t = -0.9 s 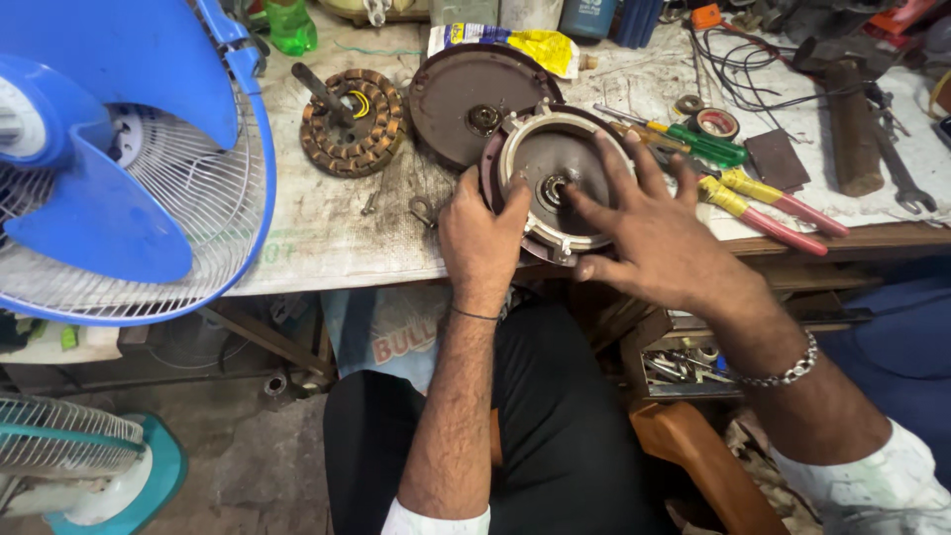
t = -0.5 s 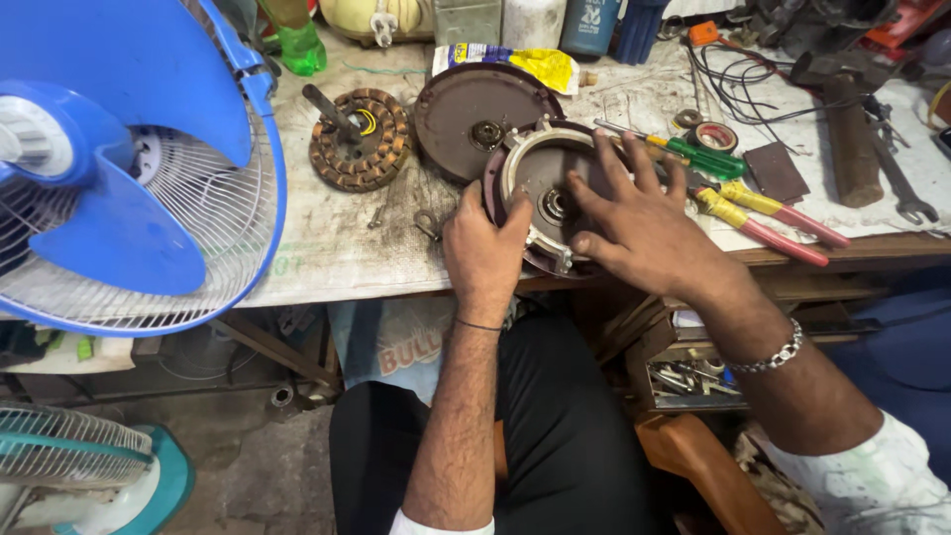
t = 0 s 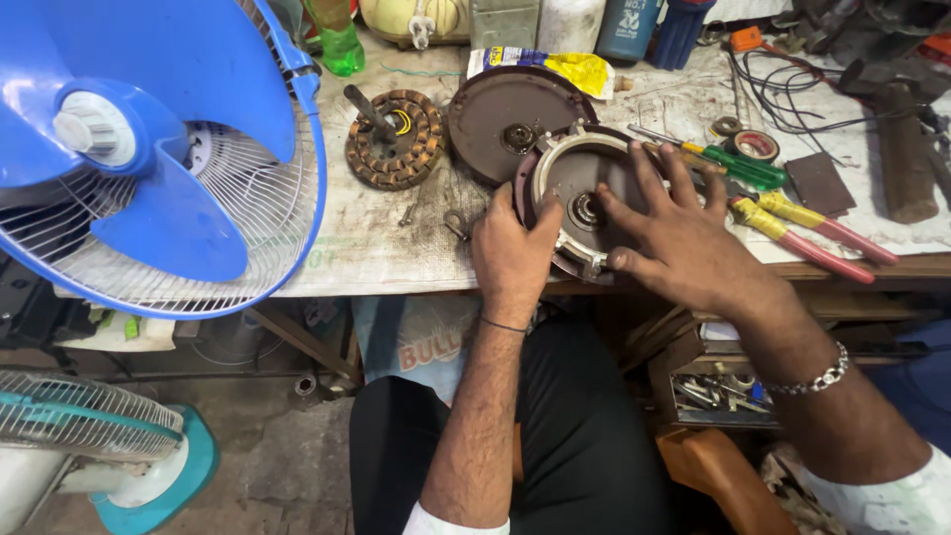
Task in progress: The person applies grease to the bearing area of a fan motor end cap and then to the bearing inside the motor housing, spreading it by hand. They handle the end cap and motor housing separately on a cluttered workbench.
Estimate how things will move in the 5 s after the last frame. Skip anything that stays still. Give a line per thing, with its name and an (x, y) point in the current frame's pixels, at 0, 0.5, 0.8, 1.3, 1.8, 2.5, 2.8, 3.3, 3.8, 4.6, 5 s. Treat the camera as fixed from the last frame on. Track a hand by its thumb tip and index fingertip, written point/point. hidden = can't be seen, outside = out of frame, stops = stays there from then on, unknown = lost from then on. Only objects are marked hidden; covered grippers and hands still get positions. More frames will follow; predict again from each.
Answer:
right hand: (606, 270)/(598, 192) (611, 294)/(596, 223) (629, 289)/(601, 226) (614, 274)/(614, 182) (590, 288)/(580, 195) (590, 271)/(583, 189) (624, 215)/(593, 190) (614, 203)/(584, 186) (620, 227)/(593, 185) (620, 230)/(596, 184) (632, 238)/(607, 186)

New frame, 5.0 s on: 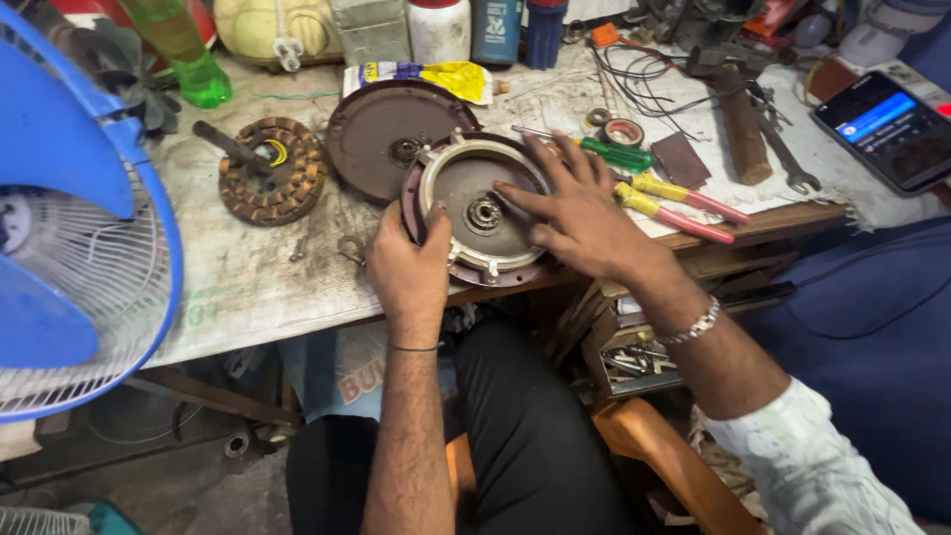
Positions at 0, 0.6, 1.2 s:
right hand: (527, 240)/(501, 191) (785, 156)/(606, 167) (715, 272)/(663, 277)

